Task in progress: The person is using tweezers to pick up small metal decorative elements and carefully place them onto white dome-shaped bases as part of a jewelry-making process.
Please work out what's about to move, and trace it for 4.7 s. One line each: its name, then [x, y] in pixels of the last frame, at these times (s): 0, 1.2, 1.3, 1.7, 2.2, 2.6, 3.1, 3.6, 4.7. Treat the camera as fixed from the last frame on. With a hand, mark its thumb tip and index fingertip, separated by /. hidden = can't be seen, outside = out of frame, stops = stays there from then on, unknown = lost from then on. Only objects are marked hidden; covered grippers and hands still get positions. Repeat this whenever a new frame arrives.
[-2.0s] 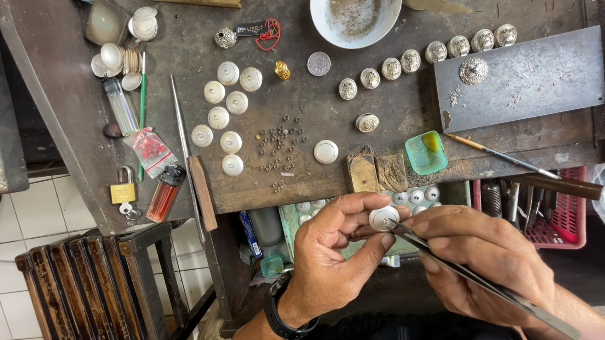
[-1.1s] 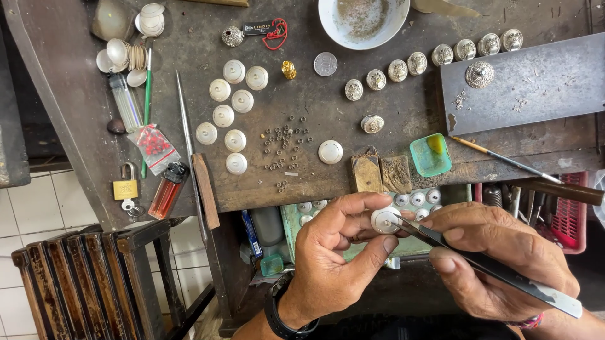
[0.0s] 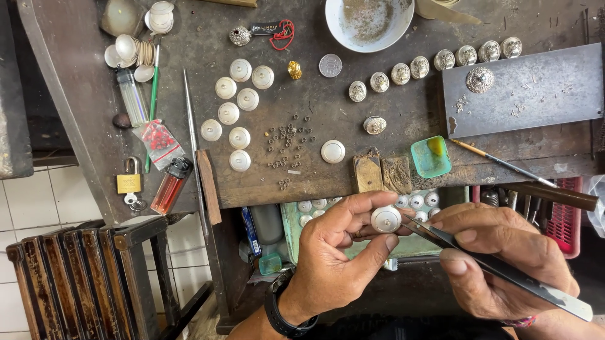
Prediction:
metal tweezers: [496, 268] [480, 270] [481, 271] [480, 270] [482, 270] [542, 252] [473, 258] [465, 271] [461, 247]
white dome-shaped base: [386, 219] [386, 217] [387, 217] [386, 217] [385, 216] [393, 220] [405, 233] [409, 236] [410, 215]
left hand: [396, 239]/[394, 196] [390, 236]/[394, 198] [390, 236]/[394, 197] [390, 235]/[394, 198] [390, 236]/[394, 197] [400, 240]/[397, 202] [413, 253]/[405, 213] [400, 252]/[408, 218] [395, 238]/[398, 202]
right hand: [455, 258]/[468, 240] [439, 264]/[456, 240] [438, 265]/[456, 241] [437, 266]/[455, 240] [440, 265]/[458, 239] [532, 240]/[496, 220] [426, 253]/[468, 261] [419, 248]/[460, 271] [421, 228]/[460, 243]

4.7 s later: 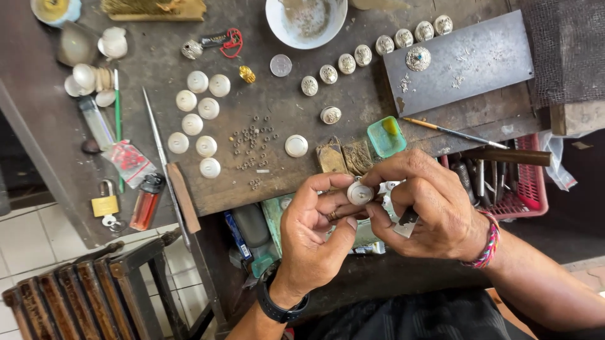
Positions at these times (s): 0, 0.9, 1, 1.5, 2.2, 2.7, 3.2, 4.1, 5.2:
metal tweezers: [405, 213] [355, 231] [343, 215] hidden hidden hidden [352, 272] [359, 261] hidden
white dome-shaped base: [360, 193] [346, 224] hidden hidden hidden hidden hidden hidden hidden
white dome-shaped base: [296, 145] [296, 145] [296, 145] [296, 145] [296, 145] [296, 145] [296, 145] [298, 156] [332, 210]
left hand: [353, 217]/[350, 183] [218, 232]/[195, 224] [213, 236]/[192, 228] [198, 242]/[182, 223] [197, 239]/[187, 218] [195, 235]/[177, 221] [233, 194]/[228, 186] [302, 165]/[305, 143] [325, 233]/[325, 217]
right hand: [370, 202]/[402, 210] [346, 230]/[347, 221] [334, 214]/[329, 202] [320, 168]/[323, 170] [325, 188]/[323, 184] [325, 206]/[320, 195] [360, 257]/[370, 260] [379, 241]/[381, 247] [429, 238]/[425, 246]

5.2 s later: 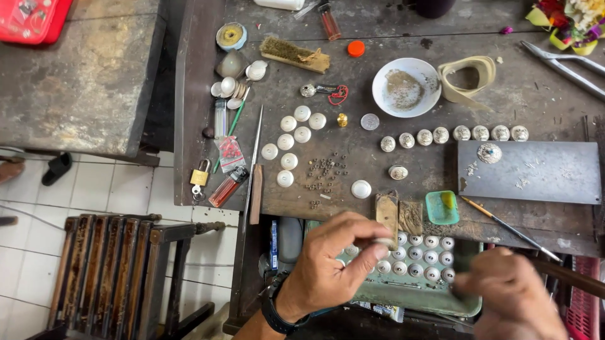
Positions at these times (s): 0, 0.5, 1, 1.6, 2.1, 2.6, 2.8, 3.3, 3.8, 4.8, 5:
metal tweezers: hidden [388, 223] [329, 205] [333, 205] [494, 223] [491, 221] [490, 220] [490, 219] [506, 254] [452, 287] [451, 286]
white dome-shaped base: [382, 244] [416, 326] [416, 334] [417, 331] [420, 304] [414, 289] [414, 288] [410, 284] [401, 263] [394, 255] [394, 255]
left hand: [385, 248]/[389, 235] [399, 323]/[412, 318] outside/[412, 334] [400, 338]/[415, 329] [409, 305]/[428, 289] [414, 289]/[423, 267] [411, 289]/[422, 267] [410, 286]/[417, 261] [402, 269]/[404, 240] [395, 261]/[394, 231] [395, 263]/[395, 232]
right hand: [466, 298]/[460, 304] [359, 214]/[363, 205] [315, 203]/[317, 198] [320, 204]/[322, 200] [464, 209]/[471, 209] [474, 210]/[476, 204] [473, 210]/[475, 204] [473, 209]/[475, 204] [467, 237]/[475, 235] [425, 270]/[427, 263] [425, 271]/[428, 263]

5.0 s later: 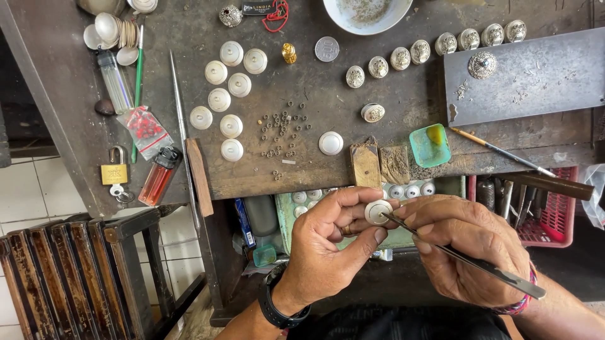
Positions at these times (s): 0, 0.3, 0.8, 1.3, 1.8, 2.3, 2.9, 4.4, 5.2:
metal tweezers: [463, 256] [487, 256] [479, 240] [471, 238] [473, 239] [466, 249] [461, 246] [443, 228] [456, 259]
white dome-shaped base: [379, 212] [378, 212] [375, 210] [375, 210] [375, 210] [375, 210] [375, 211] [390, 217] [386, 237]
left hand: [387, 233]/[380, 196] [387, 232]/[381, 197] [382, 229]/[379, 194] [379, 229]/[380, 193] [378, 227]/[380, 193] [374, 226]/[380, 191] [376, 227]/[381, 190] [391, 238]/[385, 200] [330, 227]/[323, 198]
right hand: [427, 241]/[429, 232] [438, 242]/[441, 231] [430, 231]/[449, 224] [422, 231]/[428, 232] [423, 233]/[428, 232] [421, 242]/[425, 237] [417, 241]/[413, 237] [401, 235]/[439, 233] [390, 246]/[428, 254]

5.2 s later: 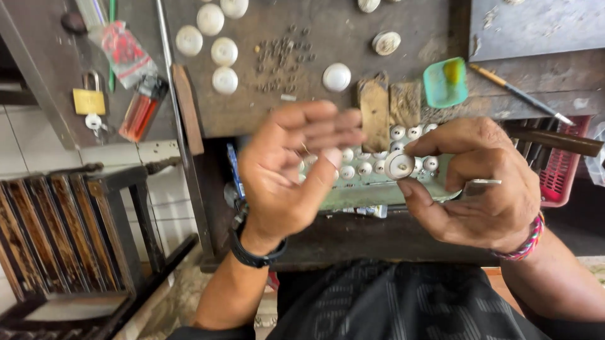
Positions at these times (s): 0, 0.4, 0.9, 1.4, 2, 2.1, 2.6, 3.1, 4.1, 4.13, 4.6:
metal tweezers: [477, 185] [327, 215] [363, 132] hidden hidden hidden hidden hidden hidden hidden [332, 196]
white dome-shaped base: [399, 165] [315, 209] hidden hidden hidden hidden hidden hidden hidden hidden hidden
left hand: [339, 148]/[334, 110] [247, 150]/[226, 121] [238, 173]/[214, 147] [252, 174]/[226, 142] [255, 167]/[231, 136] [254, 167]/[231, 136] [257, 166]/[234, 132] [261, 166]/[236, 133] [260, 162]/[239, 127] [255, 162]/[237, 129] [191, 147]/[190, 136]
right hand: [402, 176]/[446, 181] [323, 214]/[335, 208] [349, 129]/[363, 115] [348, 135]/[339, 123] [350, 125]/[354, 115] [353, 125]/[359, 117] [359, 128]/[373, 132] [361, 128]/[375, 132] [365, 138]/[365, 127] [366, 139]/[364, 127] [355, 188]/[361, 191]

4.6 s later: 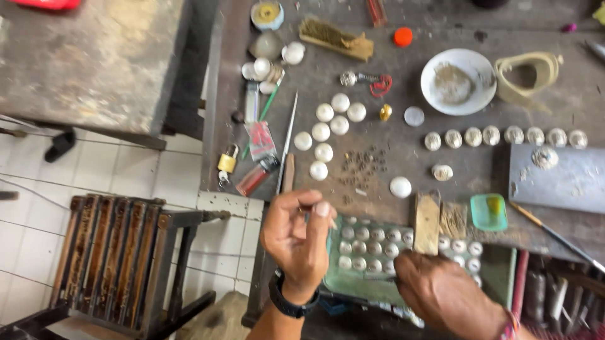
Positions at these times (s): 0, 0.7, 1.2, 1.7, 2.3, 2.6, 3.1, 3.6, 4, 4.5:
metal tweezers: [380, 279] hidden hidden hidden hidden [491, 290] [398, 209] [380, 203] [380, 203] [406, 216]
white dome-shaped base: [401, 187] [401, 187] hidden hidden hidden [335, 188] [324, 191] [323, 191] [324, 192] [333, 194]
left hand: [323, 207]/[320, 200] [417, 219]/[412, 200] [444, 222]/[437, 197] [424, 234]/[437, 228] [380, 207]/[382, 194] [333, 202]/[328, 182] [305, 193]/[292, 173] [299, 189]/[292, 174] [298, 189]/[291, 173] [327, 199]/[312, 175]
right hand: [403, 277]/[407, 281] [404, 286]/[393, 269] [411, 282]/[409, 279] [400, 286]/[408, 285] [418, 310]/[425, 312] [464, 276]/[439, 277] [377, 206]/[380, 190] [358, 199]/[360, 193] [358, 198]/[358, 194] [384, 207]/[386, 206]

